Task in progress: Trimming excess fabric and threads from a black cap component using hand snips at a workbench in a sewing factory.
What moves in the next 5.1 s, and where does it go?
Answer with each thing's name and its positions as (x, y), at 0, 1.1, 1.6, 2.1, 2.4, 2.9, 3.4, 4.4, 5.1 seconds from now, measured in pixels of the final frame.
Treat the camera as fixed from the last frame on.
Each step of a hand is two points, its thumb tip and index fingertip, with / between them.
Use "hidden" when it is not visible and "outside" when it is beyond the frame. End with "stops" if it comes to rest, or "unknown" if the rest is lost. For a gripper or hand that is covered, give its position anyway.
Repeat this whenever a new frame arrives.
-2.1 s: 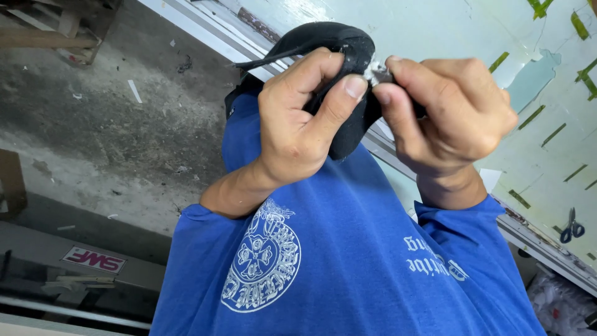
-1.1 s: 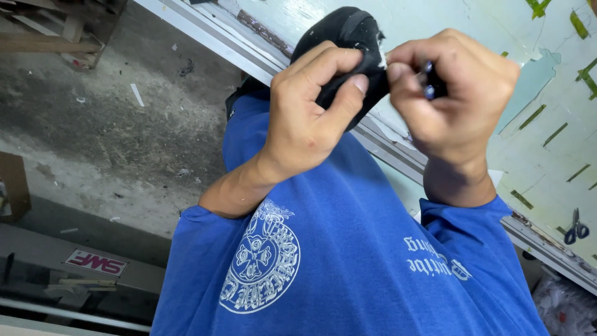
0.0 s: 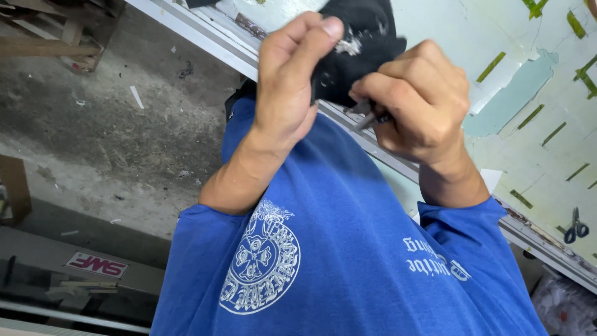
black fabric cap panel: (356, 51) (335, 41) (337, 39) (342, 49) (348, 55) (355, 58) (354, 58) (360, 45) outside
blue-handled thread snips: (371, 114) (389, 88) (387, 82) (397, 94) (397, 97) (400, 96) (414, 97) (433, 6) (399, 22)
left hand: (335, 24)/(328, 54) (363, 86)/(339, 96) (360, 82)/(340, 90) (353, 80)/(340, 97) (355, 87)/(339, 102) (358, 86)/(338, 105) (345, 66)/(326, 90) outside outside/(359, 7)
right hand: (377, 112)/(356, 87) (381, 86)/(395, 74) (380, 85)/(393, 68) (378, 93)/(392, 70) (378, 96)/(390, 77) (383, 94)/(398, 78) (401, 89)/(404, 77) (414, 19)/(405, 13) (342, 40)/outside

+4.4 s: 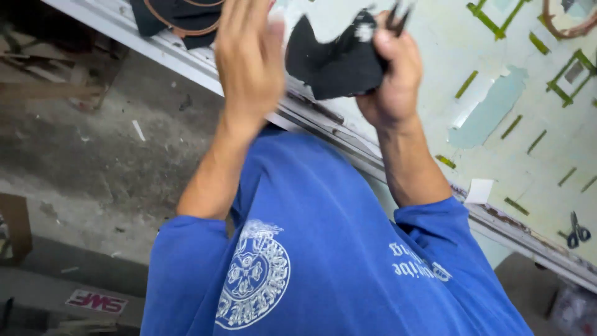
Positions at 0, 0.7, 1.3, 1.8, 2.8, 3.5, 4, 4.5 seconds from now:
black fabric cap panel: (336, 61) (351, 7) (364, 30) (362, 72) (339, 82) (344, 66) (404, 36) (388, 43)
blue-handled thread snips: (396, 23) (367, 39) (431, 15) (419, 30) (406, 77) outside outside (442, 7)
left hand: (274, 23)/outside (345, 8)/(328, 27) outside/(284, 17) (354, 65)/(351, 54) (330, 62)/(322, 65) (325, 38)/outside (354, 38)/outside (395, 57)/(413, 17)
right hand: (380, 35)/(373, 31) (318, 57)/(364, 4) (444, 41)/outside (396, 44)/(399, 44) (358, 82)/(374, 42) outside/(387, 7) outside outside

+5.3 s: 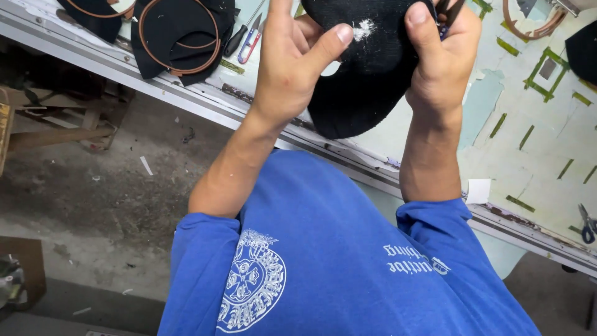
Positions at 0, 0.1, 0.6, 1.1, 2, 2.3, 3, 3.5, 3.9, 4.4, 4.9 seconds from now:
black fabric cap panel: (368, 61) (364, 57) (340, 36) (337, 73) (319, 58) (320, 59) (316, 63) (321, 62) (318, 63) (317, 63) (306, 57)
blue-handled thread snips: (445, 21) (442, 17) (401, 49) (392, 51) (379, 106) (379, 105) (380, 108) (383, 108) (381, 108) (379, 105) (366, 101)
left hand: (347, 27)/outside (340, 30)/outside (353, 78)/(343, 58) (345, 88)/(336, 53) (334, 92)/(296, 90) (333, 92)/(294, 96) (335, 97)/(294, 103) (339, 98)/(295, 107) (335, 94)/(294, 107) (336, 100)/(297, 113) (322, 89)/(271, 52)
right hand: (417, 5)/(422, 27) outside (367, 43)/(384, 45) (357, 42)/(370, 43) (353, 105)/(384, 82) (352, 104)/(383, 83) (351, 108)/(385, 87) (353, 108)/(386, 88) (352, 109)/(385, 87) (349, 106)/(383, 86) (348, 90)/(364, 86)

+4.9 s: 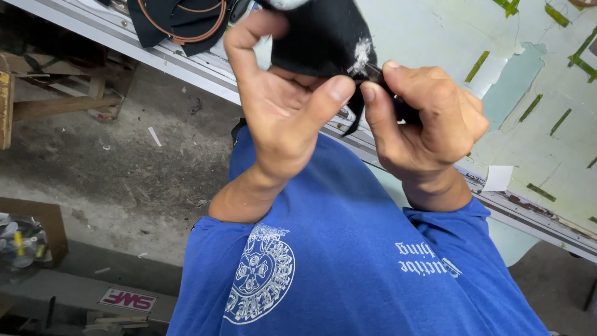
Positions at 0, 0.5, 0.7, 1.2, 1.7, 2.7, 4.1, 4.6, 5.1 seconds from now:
black fabric cap panel: (325, 39) (315, 42) (318, 55) (324, 55) (319, 54) (307, 65) (297, 63) (307, 71) (354, 49)
blue-handled thread snips: (392, 93) (375, 89) (394, 86) (389, 78) (424, 55) (400, 110) (368, 95) (365, 88) (377, 94)
left hand: (342, 80)/(283, 31) (325, 73)/(313, 5) (318, 68)/(290, 51) (339, 86)/(297, 72) (342, 73)/(296, 71) (339, 89)/(280, 90) (330, 88)/(300, 82) (331, 87)/(283, 90) (313, 81)/(301, 27)
right hand: (371, 79)/(392, 76) (352, 79)/(376, 66) (370, 83)/(399, 55) (362, 73)/(374, 65) (392, 51)/(393, 49) (371, 105)/(384, 77) (348, 88)/(355, 68) (358, 86)/(352, 77) (384, 64)/(381, 56)

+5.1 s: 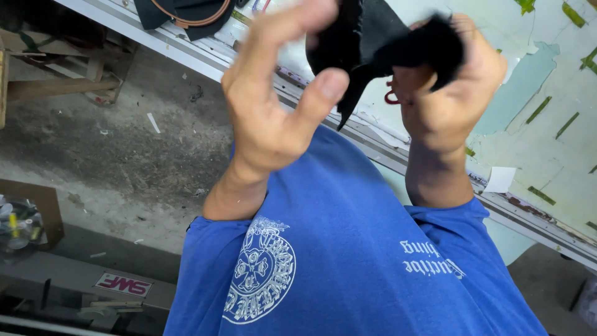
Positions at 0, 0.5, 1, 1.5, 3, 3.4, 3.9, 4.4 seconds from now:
black fabric cap panel: (373, 42) (383, 48) (389, 44) (381, 71) (367, 45) (370, 54) (351, 67) (350, 80)
blue-handled thread snips: (394, 91) (447, 58) (450, 63) (445, 61) (424, 113) (435, 108) (421, 105) (412, 109)
left hand: (334, 75)/(323, 15) (357, 66)/(322, 30) (376, 102)/(387, 59) (374, 105)/(373, 61) (372, 97)/(367, 68) (380, 102)/(376, 80) (363, 92)/(354, 39) (364, 96)/(340, 63)
right hand: (404, 59)/(400, 51) (408, 38)/(411, 56) (405, 55)/(413, 76) (400, 55)/(411, 53) (386, 109)/(423, 93) (404, 106)/(444, 83) (402, 81)/(402, 83) (393, 82)/(394, 89)

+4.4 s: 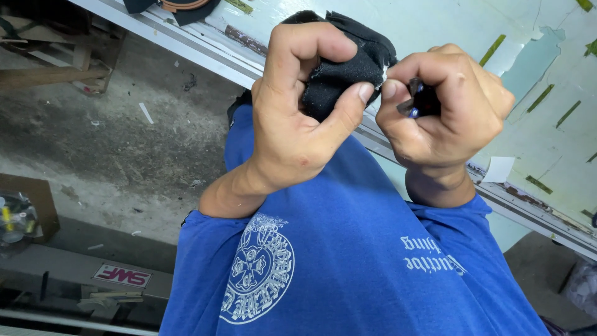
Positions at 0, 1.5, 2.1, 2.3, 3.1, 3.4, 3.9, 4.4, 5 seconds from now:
black fabric cap panel: (350, 70) (348, 43) (333, 48) (334, 49) (339, 36) (326, 41) (324, 43) (310, 40) (310, 43)
blue-handled thread snips: (416, 101) (406, 108) (401, 106) (394, 102) (386, 91) (386, 89) (420, 36) (404, 90) (399, 89)
left hand: (366, 87)/(340, 51) (362, 98)/(343, 92) (361, 94)/(346, 96) (358, 97)/(344, 100) (347, 64)/(298, 13) (349, 69)/(343, 71) (351, 73)/(343, 79) (351, 62)/(337, 72) (348, 72)/(336, 83)
right hand: (396, 71)/(397, 79) (379, 111)/(394, 91) (376, 102)/(394, 77) (375, 100)/(392, 58) (377, 86)/(382, 59) (364, 82)/(385, 54) (416, 47)/(411, 22) (380, 78)/(397, 47) (377, 76)/(395, 45)

